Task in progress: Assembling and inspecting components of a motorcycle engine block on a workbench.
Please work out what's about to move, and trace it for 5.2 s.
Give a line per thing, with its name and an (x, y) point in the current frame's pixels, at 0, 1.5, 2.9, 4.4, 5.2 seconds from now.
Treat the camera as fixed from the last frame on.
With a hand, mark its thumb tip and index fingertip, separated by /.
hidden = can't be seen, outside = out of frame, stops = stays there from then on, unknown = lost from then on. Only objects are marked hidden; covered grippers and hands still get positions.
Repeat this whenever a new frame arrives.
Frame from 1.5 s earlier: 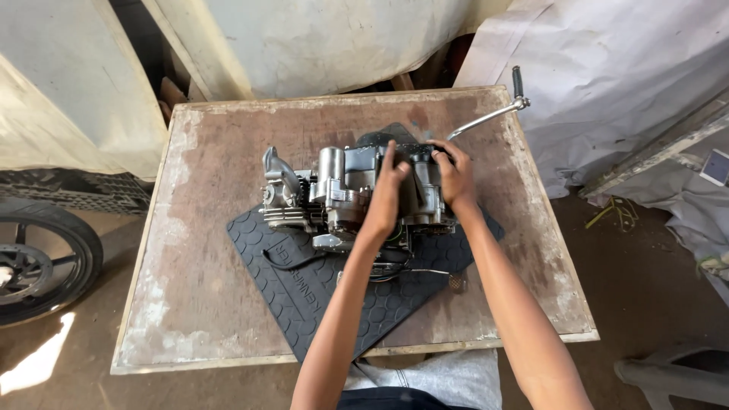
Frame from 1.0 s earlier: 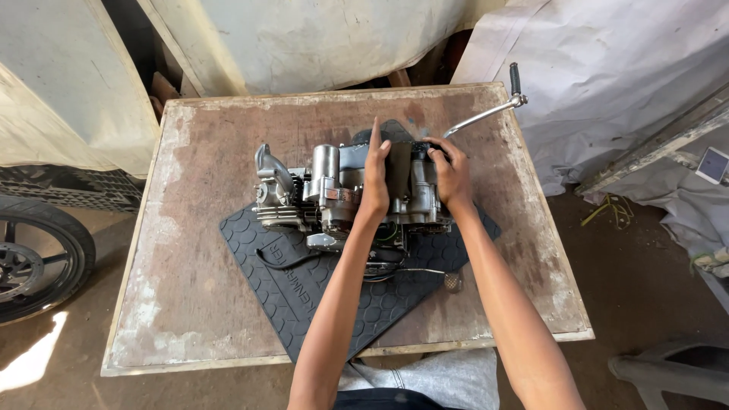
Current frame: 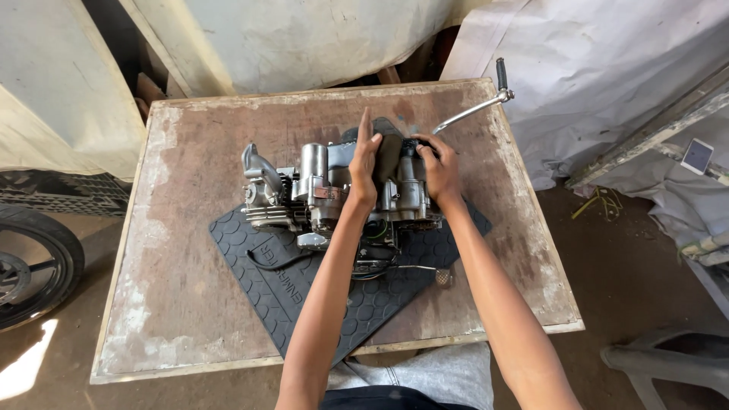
dark olive folded sandpaper sheet: (386, 159) (357, 191) (371, 151) (360, 161) (352, 164)
left hand: (377, 139)/(366, 106) (416, 199)/(383, 159) (409, 156)/(365, 132) (409, 212)/(367, 155) (362, 156)/(352, 141)

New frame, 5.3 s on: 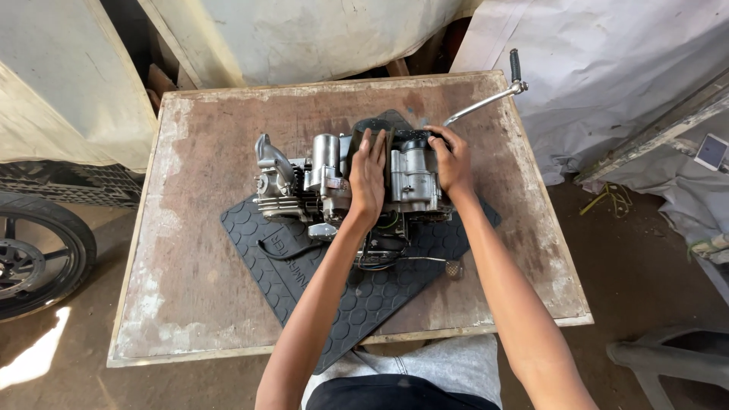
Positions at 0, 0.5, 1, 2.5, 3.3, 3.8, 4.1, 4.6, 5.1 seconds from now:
dark olive folded sandpaper sheet: (369, 155) (367, 175) (368, 161) (375, 159) (373, 154) (380, 177) (370, 169) (367, 181) (363, 156)
left hand: (365, 144)/(367, 127) (386, 178)/(378, 151) (370, 143)/(372, 124) (367, 143)/(369, 115) (335, 144)/(358, 122) (347, 156)/(364, 135) (381, 139)/(381, 110) (386, 153)/(380, 132) (396, 119)/(385, 98)

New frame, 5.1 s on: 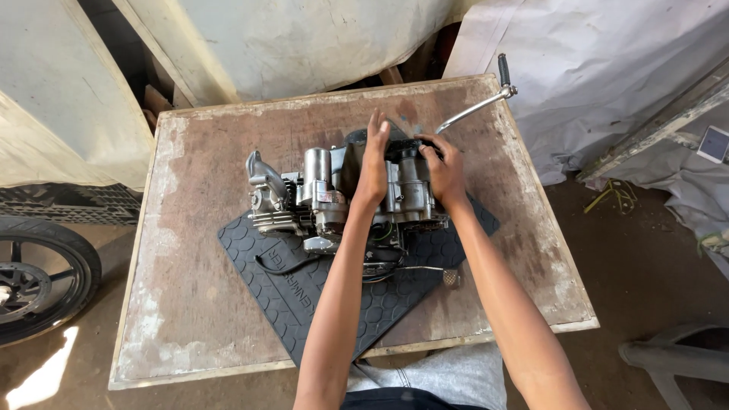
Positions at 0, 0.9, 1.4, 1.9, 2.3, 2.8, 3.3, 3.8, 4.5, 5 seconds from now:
dark olive folded sandpaper sheet: (355, 166) (363, 170) (362, 191) (361, 177) (368, 193) (358, 176) (356, 197) (350, 171) (353, 165) (360, 165)
left hand: (386, 129)/(376, 108) (354, 141)/(361, 118) (365, 171)/(368, 144) (441, 162)/(407, 119) (457, 195)/(425, 144) (395, 148)/(374, 125) (409, 176)/(378, 147) (412, 151)/(377, 124) (416, 167)/(385, 129) (415, 169)/(370, 154)

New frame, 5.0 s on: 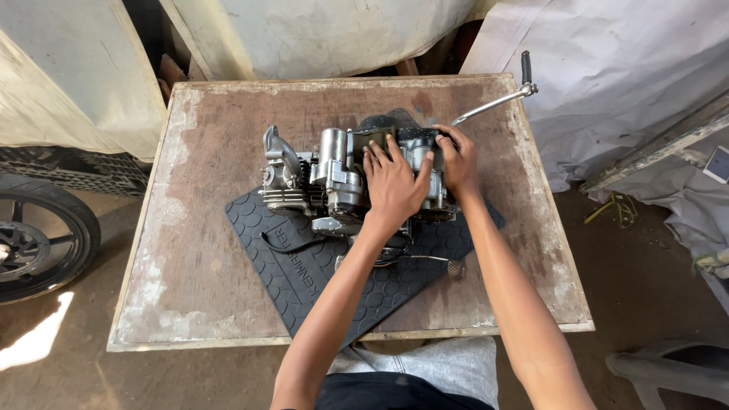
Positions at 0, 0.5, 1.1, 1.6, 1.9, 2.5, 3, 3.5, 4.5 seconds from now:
dark olive folded sandpaper sheet: (378, 148) (368, 139) (377, 130) (387, 117) (382, 133) (403, 153) (408, 150) (418, 149) (402, 137)
left hand: (433, 156)/(388, 138) (415, 133)/(378, 122) (396, 133)/(382, 130) (388, 111)/(375, 93) (391, 122)/(373, 103) (401, 154)/(414, 146) (410, 157)/(402, 144) (430, 174)/(410, 133) (431, 161)/(431, 137)

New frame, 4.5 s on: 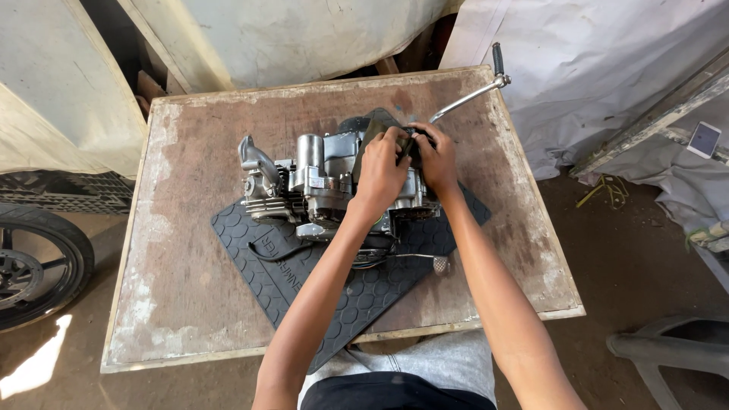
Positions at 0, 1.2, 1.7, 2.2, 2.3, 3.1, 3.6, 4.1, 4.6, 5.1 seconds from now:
dark olive folded sandpaper sheet: (377, 139) (376, 155) (377, 154) (366, 156) (368, 154) (370, 128) (370, 141) (379, 144) (359, 144) (357, 152)
left hand: (408, 160)/(406, 138) (363, 145)/(357, 131) (365, 141)/(360, 127) (348, 143)/(351, 127) (355, 146)/(357, 132) (371, 137)/(349, 109) (367, 150)/(355, 112) (357, 140)/(357, 123) (351, 124)/(354, 123) (351, 143)/(337, 121)
right hand: (415, 135)/(406, 125) (413, 137)/(404, 125) (399, 138)/(390, 128) (393, 147)/(388, 134) (406, 142)/(394, 127) (384, 144)/(395, 110) (389, 147)/(395, 141) (389, 137)/(399, 128) (363, 156)/(351, 137) (411, 127)/(403, 126)

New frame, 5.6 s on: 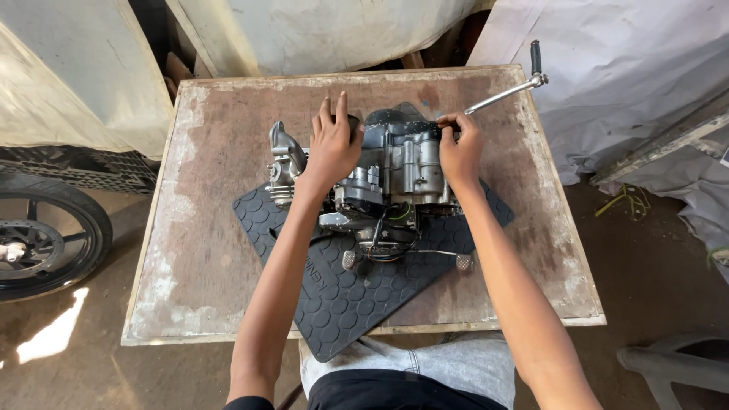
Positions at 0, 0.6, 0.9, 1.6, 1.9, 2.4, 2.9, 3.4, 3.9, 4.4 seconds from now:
dark olive folded sandpaper sheet: (350, 125) (358, 124) (348, 122) (347, 120) (347, 122) (346, 125) (333, 131) (336, 135) (340, 140) (344, 144)
left hand: (360, 129)/(343, 93) (384, 133)/(350, 98) (372, 120)/(337, 102) (373, 130)/(340, 98) (387, 170)/(353, 111) (360, 125)/(358, 113) (374, 163)/(329, 131) (363, 151)/(341, 116) (361, 158)/(354, 121) (347, 159)/(358, 145)

